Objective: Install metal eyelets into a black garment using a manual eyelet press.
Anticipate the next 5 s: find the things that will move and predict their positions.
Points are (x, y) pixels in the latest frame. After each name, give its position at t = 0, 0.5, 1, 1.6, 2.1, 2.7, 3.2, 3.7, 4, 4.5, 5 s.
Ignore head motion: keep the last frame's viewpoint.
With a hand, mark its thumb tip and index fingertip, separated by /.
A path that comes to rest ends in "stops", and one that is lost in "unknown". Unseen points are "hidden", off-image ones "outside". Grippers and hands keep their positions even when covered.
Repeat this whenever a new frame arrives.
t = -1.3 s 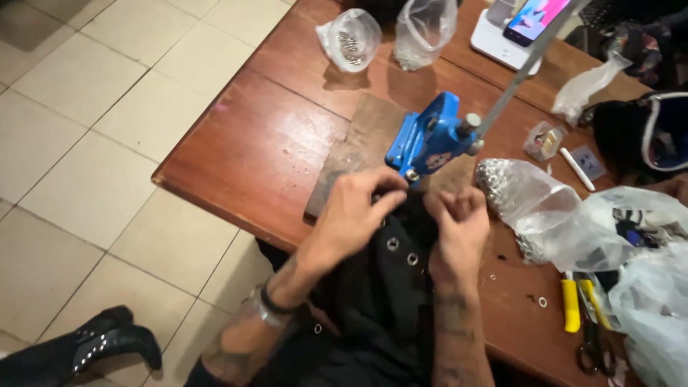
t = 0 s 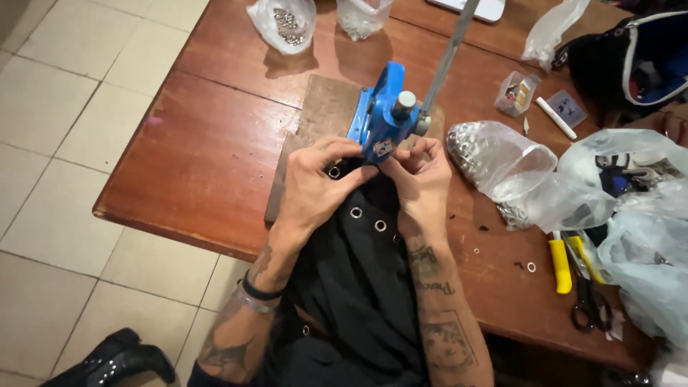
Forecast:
black garment with eyelets: (355, 279) (353, 283) (378, 291) (381, 296) (365, 301) (345, 290) (354, 287) (353, 287) (357, 291) (367, 284) (371, 286)
metal lever of the blue eyelet press: (451, 48) (451, 48) (451, 48) (451, 48) (451, 48) (451, 48) (451, 48) (451, 48) (451, 48) (469, 12) (463, 84)
left hand: (368, 170)/(363, 149) (366, 176)/(361, 153) (365, 171)/(357, 151) (366, 173)/(359, 154) (362, 173)/(355, 154) (362, 176)/(357, 151) (362, 176)/(357, 151) (360, 177)/(356, 152) (363, 182)/(356, 144) outside outside
right hand: (385, 157)/(414, 150) (384, 158)/(415, 151) (560, 197)/(571, 183) (535, 305)/(542, 288) (481, 272)/(505, 270) (372, 159)/(404, 151) (367, 167)/(397, 137) (366, 166)/(400, 119) (363, 167)/(402, 109) (369, 163)/(413, 127) (367, 170)/(407, 131)

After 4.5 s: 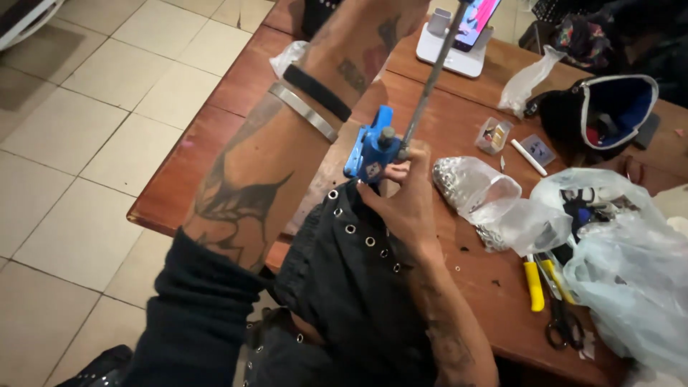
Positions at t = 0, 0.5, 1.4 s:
black garment with eyelets: (355, 290) (358, 292) (321, 245)
metal lever of the blue eyelet press: (435, 70) (426, 118) (389, 215)
left hand: (431, 2)/(428, 3) outside/(515, 67) (402, 350)/(359, 326)
right hand: (361, 183)/(399, 154) (359, 190)/(394, 158) (359, 204)/(396, 170)

